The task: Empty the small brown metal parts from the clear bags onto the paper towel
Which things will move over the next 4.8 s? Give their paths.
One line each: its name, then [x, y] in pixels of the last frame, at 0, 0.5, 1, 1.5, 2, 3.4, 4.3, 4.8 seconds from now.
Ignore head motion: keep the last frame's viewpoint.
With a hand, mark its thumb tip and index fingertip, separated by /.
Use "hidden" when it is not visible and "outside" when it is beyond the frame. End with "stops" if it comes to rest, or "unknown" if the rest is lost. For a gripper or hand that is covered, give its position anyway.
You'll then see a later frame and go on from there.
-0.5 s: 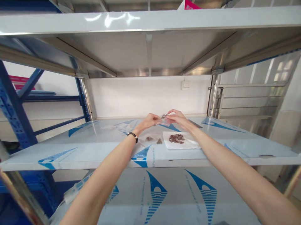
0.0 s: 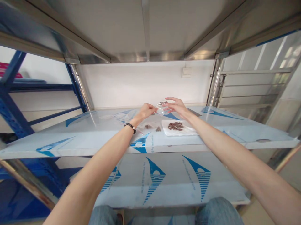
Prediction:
small clear plastic bag: [161, 108] [160, 106] [157, 109] [154, 111] [156, 115] [158, 114] [160, 113] [160, 111]
right hand: [164, 104]/[165, 99] [162, 106]/[161, 101] [160, 108]/[159, 104] [155, 109]/[159, 108] [155, 110]/[157, 113] [156, 115]/[158, 116] [163, 111]/[165, 113] [164, 110]/[164, 106]

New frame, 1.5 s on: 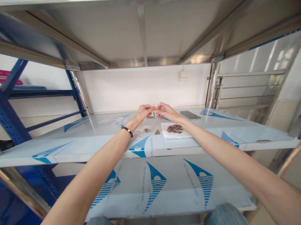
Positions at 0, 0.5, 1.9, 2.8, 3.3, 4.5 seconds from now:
small clear plastic bag: [153, 114] [155, 118] [157, 117] [159, 116] [159, 114] [159, 108]
right hand: [154, 112]/[158, 111] [154, 113]/[156, 116] [155, 117]/[157, 119] [162, 113]/[164, 116] [162, 112]/[163, 109] [162, 107]/[165, 102]

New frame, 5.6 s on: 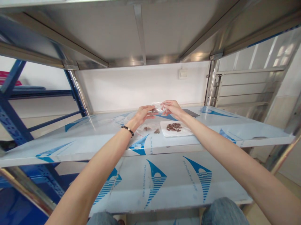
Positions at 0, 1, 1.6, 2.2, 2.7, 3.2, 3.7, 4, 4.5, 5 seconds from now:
small clear plastic bag: [158, 109] [164, 112] [163, 114] [164, 115] [166, 118] [168, 116] [165, 109] [140, 111] [122, 119] [122, 119]
left hand: [157, 107]/[156, 108] [161, 114]/[159, 115] [163, 118]/[160, 118] [164, 115]/[161, 114] [166, 117]/[165, 111] [168, 120]/[164, 121] [162, 114]/[161, 117] [140, 106]/[141, 109] [121, 115]/[119, 110] unknown
right hand: [162, 106]/[160, 105] [171, 107]/[170, 104] [160, 106]/[162, 110] [162, 114]/[165, 113] [169, 118]/[171, 113] [166, 112]/[168, 110] [165, 104]/[166, 103] [165, 107]/[164, 104] [163, 115]/[159, 113] [166, 111]/[163, 112]

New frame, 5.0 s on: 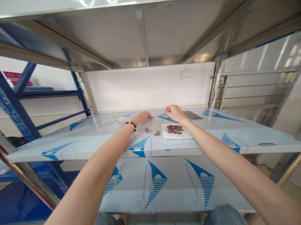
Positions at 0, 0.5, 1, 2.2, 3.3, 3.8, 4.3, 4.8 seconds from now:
small clear plastic bag: [152, 113] [153, 107] [154, 110] [155, 117] [159, 116] [156, 110] [155, 108] [155, 107]
right hand: [168, 113]/[164, 114] [157, 112]/[157, 110] [158, 109]/[158, 109] [151, 112]/[156, 115] [161, 113]/[157, 107] [160, 111]/[158, 105] [160, 109]/[159, 101] [163, 106]/[161, 101]

